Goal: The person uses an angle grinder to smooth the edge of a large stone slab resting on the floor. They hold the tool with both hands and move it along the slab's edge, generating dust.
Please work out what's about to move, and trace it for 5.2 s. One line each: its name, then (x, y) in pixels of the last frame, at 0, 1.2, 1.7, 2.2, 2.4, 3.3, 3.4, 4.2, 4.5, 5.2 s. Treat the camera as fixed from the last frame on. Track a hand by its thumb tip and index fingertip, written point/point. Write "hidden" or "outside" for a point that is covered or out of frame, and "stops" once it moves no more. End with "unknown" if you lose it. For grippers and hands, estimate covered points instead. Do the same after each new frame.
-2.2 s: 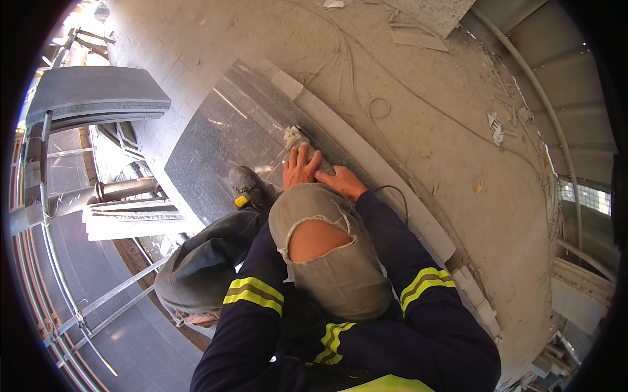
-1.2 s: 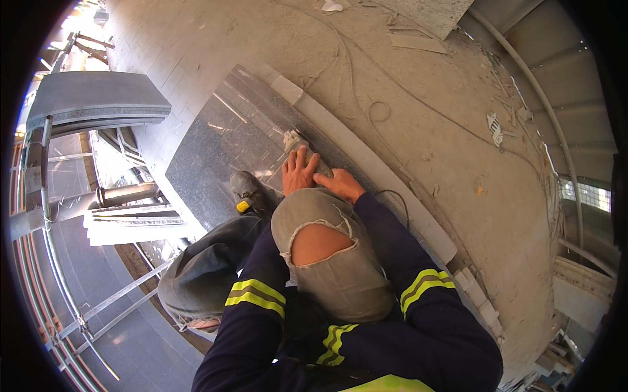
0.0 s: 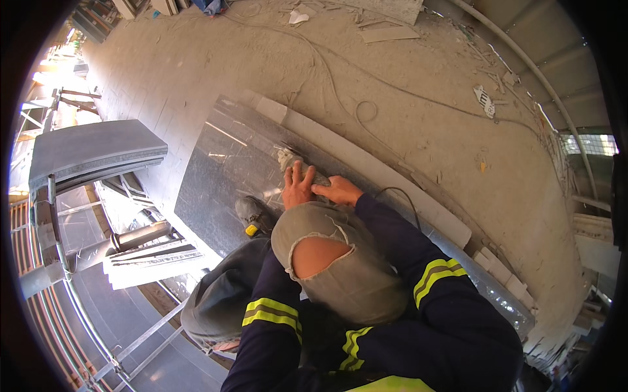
dusty grey angle grinder: (301, 169) (305, 168) (304, 170) (305, 169) (306, 170) (303, 168) (306, 169) (314, 173) stops
left hand: (312, 188)/(314, 167) (317, 190)/(316, 168) (315, 190)/(316, 168) (319, 190)/(317, 168) (320, 193)/(320, 169) (314, 187)/(315, 167) (316, 190)/(318, 168) (334, 197)/(327, 172) (328, 196)/(325, 172) (327, 196)/(323, 171)
right hand: (314, 189)/(330, 186) (318, 191)/(334, 183) (316, 191)/(332, 187) (317, 190)/(335, 181) (320, 192)/(338, 183) (316, 188)/(333, 182) (318, 191)/(335, 183) (328, 196)/(345, 187) (325, 195)/(339, 193) (324, 195)/(339, 189)

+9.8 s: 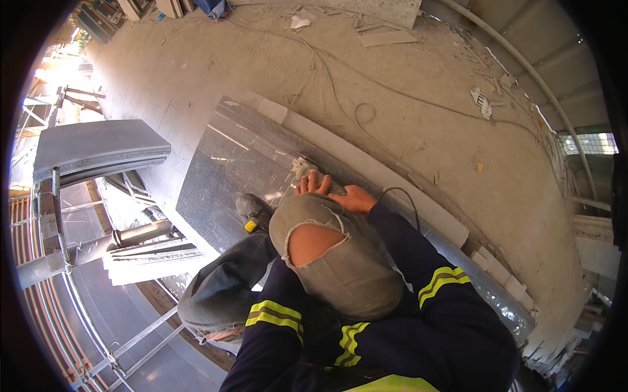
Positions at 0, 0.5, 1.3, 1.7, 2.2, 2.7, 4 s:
dusty grey angle grinder: (315, 175) (310, 169) (315, 173) (317, 174) (305, 166) (315, 173) (322, 177)
left hand: (331, 198)/(328, 175) (325, 193)/(323, 170) (329, 198)/(326, 174) (331, 199)/(329, 175) (317, 190)/(316, 165) (329, 197)/(326, 174) (337, 202)/(335, 179)
right hand: (329, 198)/(344, 195) (322, 191)/(338, 186) (328, 197)/(344, 190) (330, 198)/(345, 195) (316, 187)/(332, 185) (325, 196)/(341, 190) (335, 201)/(350, 200)

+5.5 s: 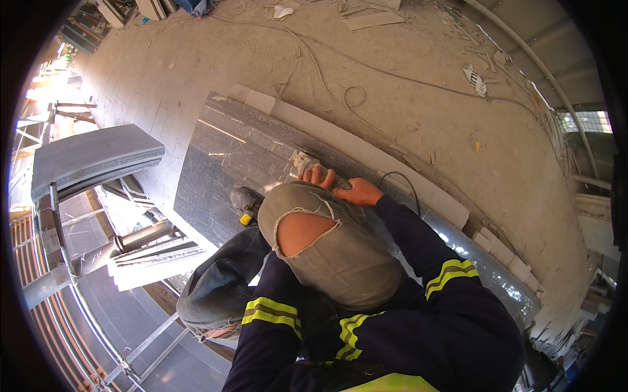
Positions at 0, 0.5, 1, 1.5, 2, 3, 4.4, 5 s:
left hand: (333, 192)/(332, 170) (324, 188)/(320, 164) (333, 192)/(330, 171) (335, 195)/(333, 172) (335, 193)/(333, 170) (337, 197)/(338, 176) (323, 194)/(321, 167) (317, 191)/(322, 166)
right hand: (333, 194)/(348, 190) (322, 188)/(337, 182) (331, 193)/(346, 189) (334, 197)/(349, 192) (335, 195)/(349, 191) (339, 198)/(354, 193) (323, 190)/(338, 184) (322, 190)/(339, 181)

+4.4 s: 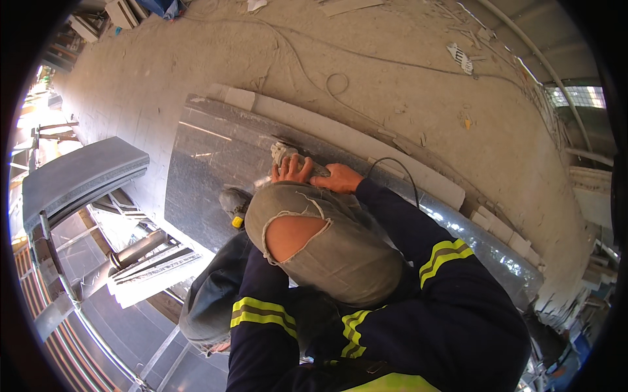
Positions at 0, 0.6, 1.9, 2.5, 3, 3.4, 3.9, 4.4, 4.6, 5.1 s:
dusty grey angle grinder: (297, 160) (297, 159) (301, 160) (303, 162) (304, 163) (306, 163) (309, 165) (316, 166) (317, 167) (301, 160)
left hand: (313, 186)/(308, 158) (307, 184)/(309, 158) (318, 186)/(312, 160) (322, 188)/(314, 161) (320, 188)/(316, 162) (323, 189)/(317, 162) (326, 188)/(320, 165) (332, 191)/(327, 167) (335, 192)/(329, 166) (319, 183)/(312, 159)
right hand: (312, 183)/(328, 174) (312, 183)/(328, 171) (317, 185)/(333, 173) (319, 186)/(335, 172) (321, 188)/(336, 174) (323, 188)/(338, 175) (326, 190)/(340, 182) (332, 192)/(346, 188) (334, 192)/(349, 189) (316, 185)/(333, 174)

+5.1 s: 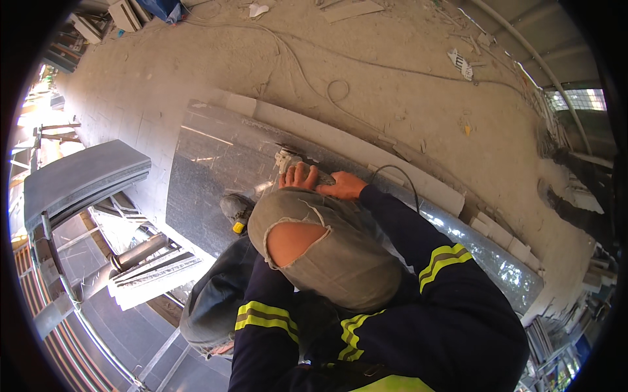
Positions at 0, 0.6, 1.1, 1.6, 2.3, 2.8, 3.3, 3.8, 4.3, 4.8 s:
dusty grey angle grinder: (302, 167) (311, 170) (302, 165) (312, 172) (308, 170) (310, 169) (312, 171) (316, 173) stops
left hand: (320, 190)/(314, 166) (328, 193)/(322, 170) (318, 190)/(313, 164) (328, 196)/(323, 173) (325, 193)/(320, 170) (327, 192)/(322, 169) (327, 196)/(325, 172) (331, 198)/(328, 174) (336, 202)/(331, 177) (336, 200)/(332, 176)
right hand: (317, 192)/(334, 181) (327, 196)/(342, 190) (317, 190)/(333, 181) (328, 198)/(343, 190) (325, 196)/(340, 189) (324, 195)/(341, 187) (329, 196)/(342, 191) (333, 197)/(347, 193) stops

